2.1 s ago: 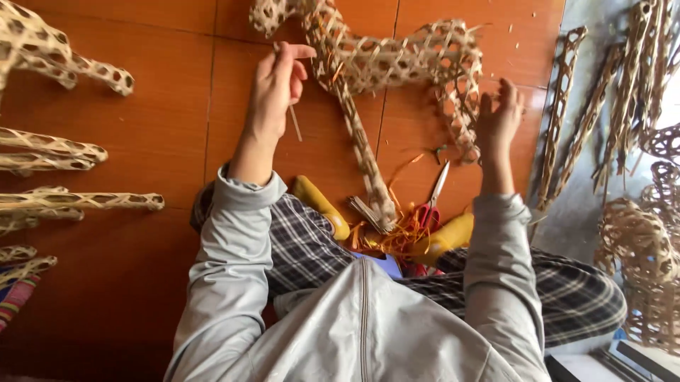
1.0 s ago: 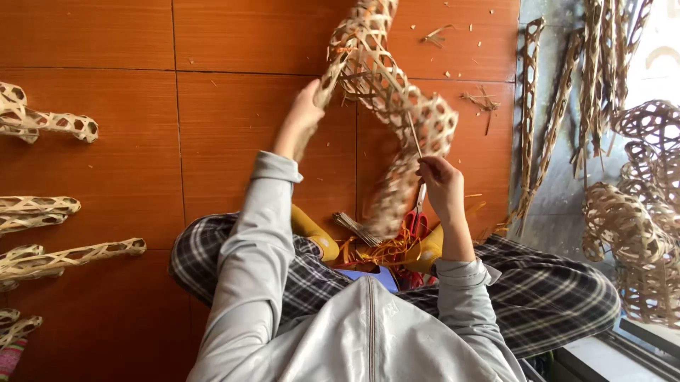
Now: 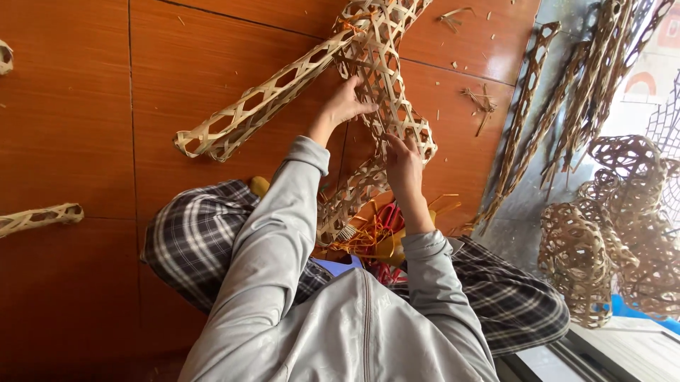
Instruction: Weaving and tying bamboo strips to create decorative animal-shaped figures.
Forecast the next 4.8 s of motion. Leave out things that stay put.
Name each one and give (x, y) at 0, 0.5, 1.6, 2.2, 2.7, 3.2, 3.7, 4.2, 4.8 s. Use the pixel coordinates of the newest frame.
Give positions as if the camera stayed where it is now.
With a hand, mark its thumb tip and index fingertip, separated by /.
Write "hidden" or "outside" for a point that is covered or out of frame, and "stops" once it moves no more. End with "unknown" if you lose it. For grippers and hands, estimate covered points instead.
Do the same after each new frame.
woven bamboo horse figure: (385, 93) (381, 90) (378, 89) (376, 87) stops
thin bamboo stick: (376, 119) (376, 117) (366, 103) (362, 95) (360, 94) (357, 88) (356, 83) (353, 76) (357, 86)
left hand: (378, 106)/(364, 79) (380, 111)/(368, 86) (356, 54)/(343, 58) (350, 56)/(354, 65) (349, 54)/(350, 68) (347, 56)/(353, 67) (344, 56)/(352, 65) (343, 55)/(349, 70) (346, 53)/(348, 75)
right hand: (390, 148)/(387, 133) (386, 148)/(384, 132) (381, 142)/(377, 122) (381, 141)/(373, 116) (379, 144)/(370, 115) (377, 136)/(368, 110) (375, 130)/(367, 107) (367, 114)/(360, 95) (367, 122)/(368, 111)

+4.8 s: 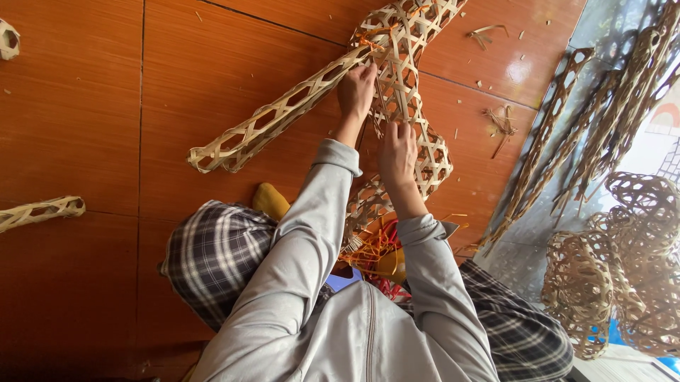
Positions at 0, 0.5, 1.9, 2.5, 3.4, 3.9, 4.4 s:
woven bamboo horse figure: (399, 98) (397, 98) (415, 126) (466, 91) (446, 117) (441, 113) (411, 128)
left hand: (374, 62)/(373, 85) (368, 57)/(368, 86) (348, 101)/(347, 82) (366, 141)/(365, 121) (360, 153)/(361, 119) (367, 150)/(358, 138) (348, 147)/(351, 138)
right hand: (388, 136)/(391, 125) (385, 132)/(386, 123) (400, 218)/(412, 216) (425, 165)/(436, 161) (417, 172)/(437, 162) (420, 167)/(428, 164) (453, 179)/(462, 167)

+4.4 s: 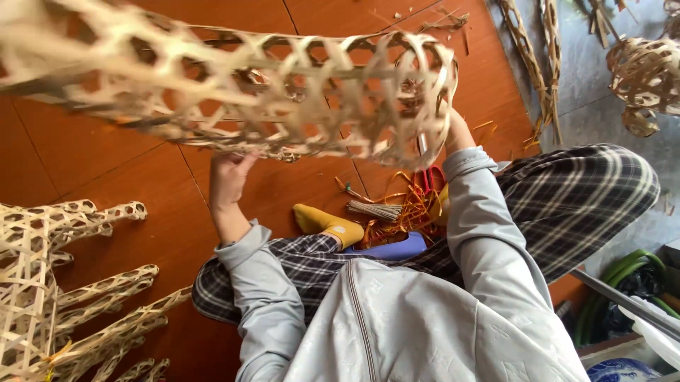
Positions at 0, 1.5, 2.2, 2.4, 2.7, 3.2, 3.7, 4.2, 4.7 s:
woven bamboo horse figure: (308, 101) (205, 120) (239, 66) (235, 79) (218, 80) (240, 86) stops
thin bamboo tying strip: hidden hidden hidden hidden hidden hidden hidden (456, 114) (340, 139)
left hand: (259, 151)/(256, 145) (282, 143)/(287, 142) (300, 147)/(305, 131) (296, 153)/(301, 133) (286, 153)/(296, 135) (306, 163)/(300, 145) (301, 171)/(293, 147) (309, 173)/(304, 154) (335, 147)/(341, 150)
right hand: (389, 104)/(392, 89) (386, 197)/(390, 152) (338, 145)/(328, 116) (344, 150)/(341, 129) (388, 151)/(391, 126) (434, 163)/(428, 146) (459, 178)/(473, 171) (472, 96)/(468, 96) (359, 125)/(352, 128)

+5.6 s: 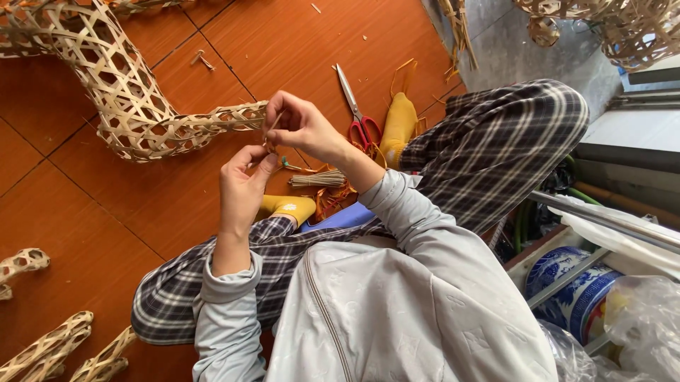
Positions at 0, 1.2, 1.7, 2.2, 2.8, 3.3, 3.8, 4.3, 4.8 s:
thin bamboo tying strip: (271, 132) (261, 141) (271, 134) (287, 126) (329, 78) (288, 159) (293, 150) (294, 144) (298, 120)
left hand: (277, 156)/(277, 151) (240, 154)/(245, 159) (251, 155)/(257, 164) (271, 146)/(278, 152) (295, 162)/(302, 170) (287, 156)/(290, 154) (290, 144)/(292, 148) (288, 141)/(287, 144) (282, 125)/(292, 134)
right hand: (269, 136)/(274, 119) (279, 135)/(282, 132) (291, 113)/(298, 112) (290, 134)/(279, 129) (328, 75)/(309, 80) (289, 164)/(296, 173) (297, 152)/(295, 147) (297, 146)/(301, 140) (312, 120)/(317, 121)

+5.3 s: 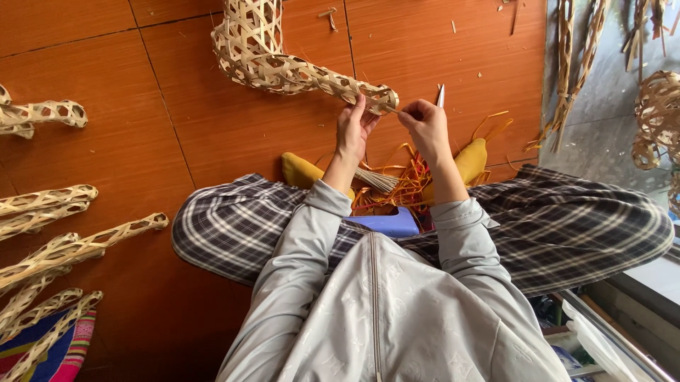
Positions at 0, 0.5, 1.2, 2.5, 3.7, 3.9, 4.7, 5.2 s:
woven bamboo horse figure: (253, 21) (255, 19) (255, 17) (246, 10) (282, 26) (283, 32) stops
thin bamboo tying strip: (387, 106) (390, 105) (396, 105) (397, 118) (358, 136) (351, 130) (358, 141) (354, 134)
left hand: (360, 95)/(369, 98) (361, 97)/(372, 100) (368, 101)/(374, 100) (324, 98)/(328, 90) (322, 132)/(339, 93) (323, 132)/(339, 92) (327, 128)/(344, 89) (327, 127)/(344, 88)
right hand: (398, 113)/(402, 115) (393, 106)/(398, 105) (398, 107)/(397, 102) (433, 111)/(439, 103) (363, 138)/(363, 134) (352, 129)/(353, 125) (362, 150)/(362, 144) (357, 145)/(356, 138)

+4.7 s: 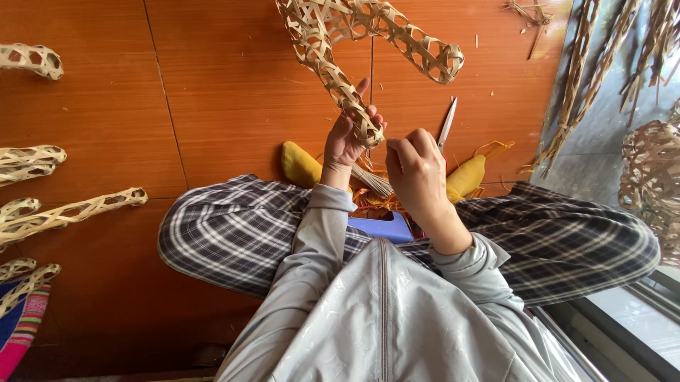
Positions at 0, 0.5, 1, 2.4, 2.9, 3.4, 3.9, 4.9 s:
thin bamboo tying strip: (386, 140) (382, 132) (385, 134) (381, 127) (383, 128) hidden hidden hidden
left hand: (348, 120)/(368, 81) (348, 119)/(368, 80) (351, 119)/(369, 80) (351, 115)/(368, 79) (352, 112)/(367, 78) (356, 111)/(370, 78) (355, 109)/(370, 78) (359, 107)/(375, 76)
right hand: (389, 150)/(391, 144) (383, 144)/(384, 136) (390, 141)/(392, 138) (379, 134)/(386, 132) (382, 135)/(386, 132) (386, 133)/(393, 131) (383, 125)/(386, 116) (379, 103)/(386, 106)

